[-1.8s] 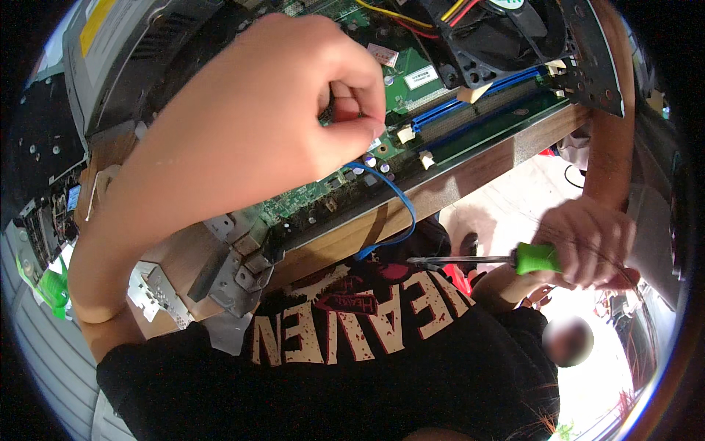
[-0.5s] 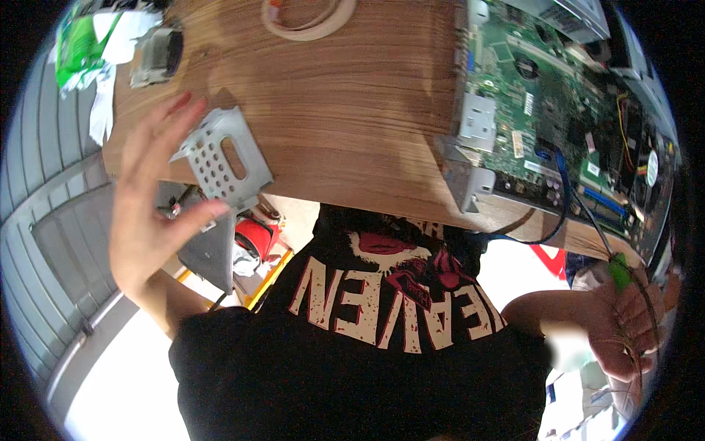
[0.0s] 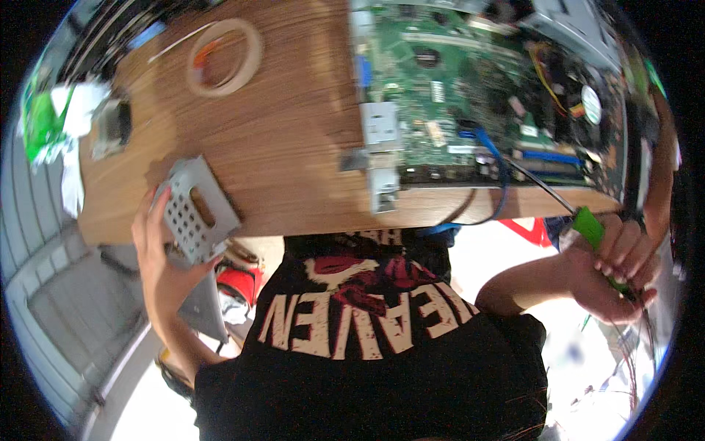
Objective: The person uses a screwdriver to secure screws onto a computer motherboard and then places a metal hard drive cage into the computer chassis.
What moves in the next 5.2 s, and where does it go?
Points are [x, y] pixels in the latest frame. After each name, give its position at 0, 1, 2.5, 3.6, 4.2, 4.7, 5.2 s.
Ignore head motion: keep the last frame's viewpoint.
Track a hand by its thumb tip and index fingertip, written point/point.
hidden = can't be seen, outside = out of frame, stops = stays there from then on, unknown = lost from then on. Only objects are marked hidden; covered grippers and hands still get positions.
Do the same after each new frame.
green-handled screwdriver: [579, 218] [600, 233] [595, 263] [560, 304] [565, 302] [534, 301] [539, 263]
perforated metal hard drive cage: [201, 209] [279, 198] stops
small metal screw: hidden hidden hidden [537, 195] [537, 198] [530, 159] [508, 146]
left hand: [207, 254]/[173, 182] [269, 191]/[310, 92] [538, 128]/[537, 111] [550, 189]/[542, 176] [547, 190]/[535, 171] [534, 140]/[526, 126] [521, 129]/[510, 104]
right hand: [646, 301]/[629, 289] [654, 300]/[636, 298] [641, 334]/[643, 313] [600, 390]/[595, 371] [593, 399]/[590, 374] [527, 427]/[551, 386] [548, 347]/[564, 309]

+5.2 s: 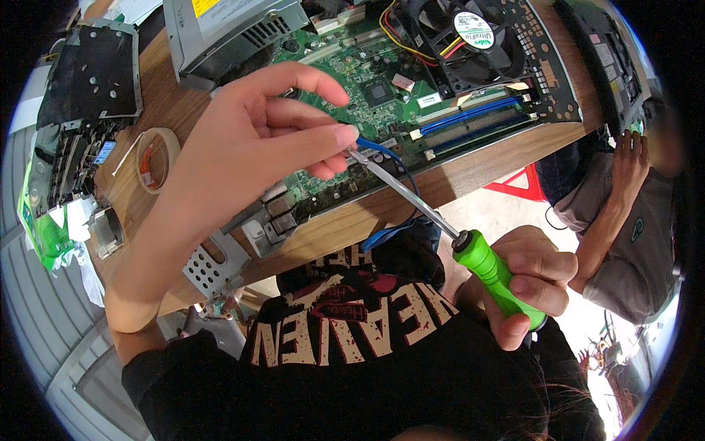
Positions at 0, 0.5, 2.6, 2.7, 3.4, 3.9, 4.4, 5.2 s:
green-handled screwdriver: [465, 243] [475, 242] [480, 200] [480, 200] [468, 207] [471, 208] [479, 204] [436, 132]
small metal screw: [348, 149] [355, 153] [396, 145] [395, 146] [391, 148] [392, 150] [406, 151] hidden
left hand: [345, 127]/[340, 104] [355, 137]/[349, 108] [317, 143]/[361, 152] [315, 145]/[360, 153] [309, 151]/[358, 153] [309, 151]/[357, 151] [308, 151]/[355, 152] [347, 135]/[374, 138]
right hand: [508, 335]/[518, 285] [527, 328]/[530, 275] [554, 266]/[539, 213] [552, 266]/[538, 212] [533, 280]/[522, 229] [539, 280]/[525, 227] [546, 272]/[535, 219] [524, 134]/[490, 56]

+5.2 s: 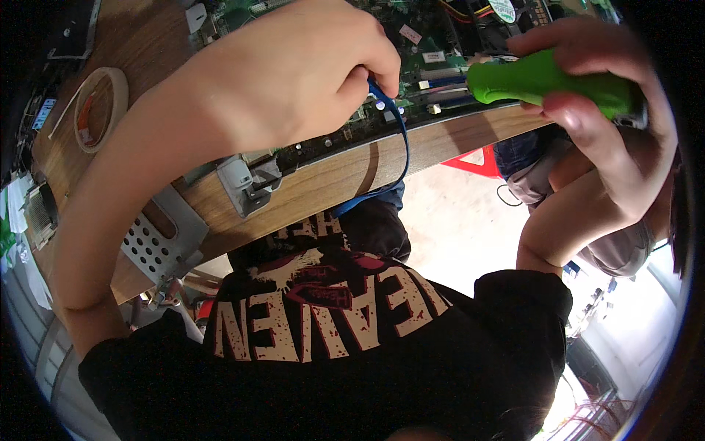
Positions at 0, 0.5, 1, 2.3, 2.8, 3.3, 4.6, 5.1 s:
green-handled screwdriver: [490, 82] [505, 95] [497, 111] [536, 97] [511, 104] [534, 87] [488, 81] [484, 130]
left hand: [361, 73]/[389, 82] [522, 134]/[500, 104] [486, 155]/[487, 119] [464, 136]/[481, 49] [524, 160]/[553, 106] [515, 123]/[520, 51] outside [122, 3]/outside
right hand: [575, 103]/[563, 35] [606, 152]/[617, 55] [618, 156]/[614, 89] [588, 109]/[587, 74] [583, 130]/[575, 75] [570, 102]/[569, 34] unknown

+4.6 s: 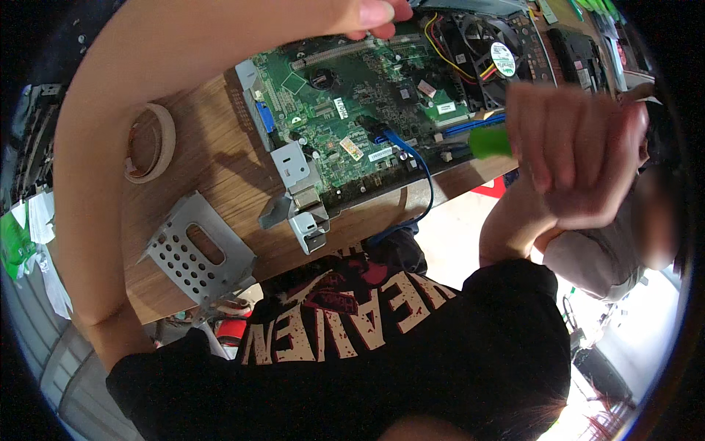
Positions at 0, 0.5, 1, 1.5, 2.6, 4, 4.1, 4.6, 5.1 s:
green-handled screwdriver: [480, 143] [477, 181] [530, 198] [530, 218] [570, 167] hidden hidden hidden [505, 243]
perforated metal hard drive cage: [199, 251] [199, 251] [191, 237] [99, 280] [494, 57] [476, 56] [488, 56] [517, 104] [475, 28]
left hand: [411, 39]/[418, 35] [183, 65]/[204, 48] [223, 298]/[210, 280] [56, 327]/[44, 295] [461, 54]/[466, 52] [201, 153]/[228, 150] [213, 145]/[236, 144] [455, 40]/[475, 44] [502, 96]/[503, 52]
right hand: [626, 110]/[579, 181] [637, 217]/[568, 226] [624, 268]/[585, 277] [611, 234]/[587, 254] [565, 98]/[540, 65] [480, 88]/[501, 45] [496, 88]/[518, 43] [548, 183]/[553, 111] [535, 165]/[520, 110]

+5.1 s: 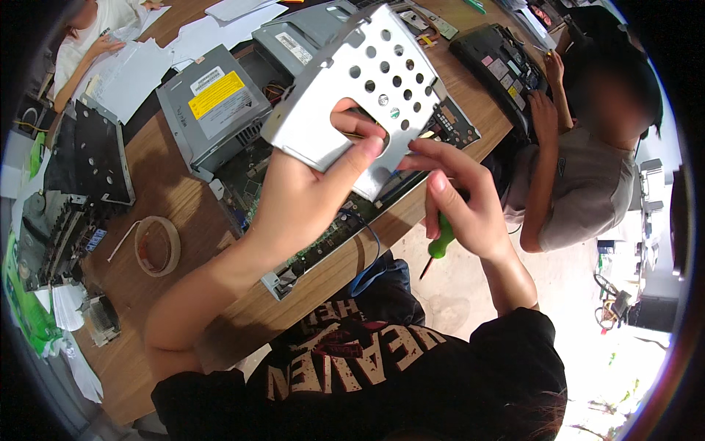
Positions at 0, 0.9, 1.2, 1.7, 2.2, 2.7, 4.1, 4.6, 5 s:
green-handled screwdriver: [437, 249] [498, 195] [486, 195] [466, 195] [455, 199] [442, 205] [415, 252] [421, 223] [408, 234]
perforated metal hard drive cage: [358, 101] [435, 111] [417, 109] [385, 116] [381, 117] [423, 102] [331, 131] [330, 158] [304, 204]
left hand: [370, 149]/[369, 115] [219, 164]/[230, 140] [157, 296]/[164, 293] [202, 297]/[205, 289] [197, 283]/[200, 274] [191, 271]/[194, 263] [271, 170]/[291, 173] [224, 218]/[226, 188] [227, 224]/[242, 205]
right hand: [427, 180]/[415, 144] [437, 148]/[470, 78] [416, 144]/[461, 79] [379, 140]/[424, 102] [379, 180]/[430, 99] [444, 150]/[460, 87] [432, 188]/[445, 128] [390, 166]/[385, 116] [361, 195]/[343, 155]

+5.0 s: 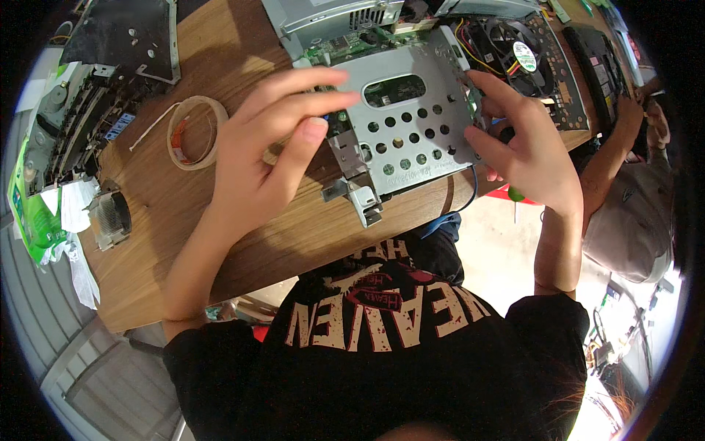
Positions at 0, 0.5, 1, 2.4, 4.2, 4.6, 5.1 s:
green-handled screwdriver: [515, 194] hidden hidden [552, 167] hidden [550, 182] [503, 194]
perforated metal hard drive cage: [405, 119] [393, 116] [432, 149] [487, 103] [415, 73] [473, 36] [413, 105]
left hand: [314, 113]/[341, 94] [310, 134]/[337, 120] [271, 66]/[295, 17] [418, 199]/[398, 140] [339, 102]/[330, 65] [336, 79]/outside [352, 137]/[398, 118]
right hand: [478, 131]/[467, 80] [470, 136]/[459, 81] [497, 157]/[471, 87] [534, 90]/[527, 25] [488, 49]/[480, 3] [626, 102]/[579, 49] [484, 134]/[497, 111]

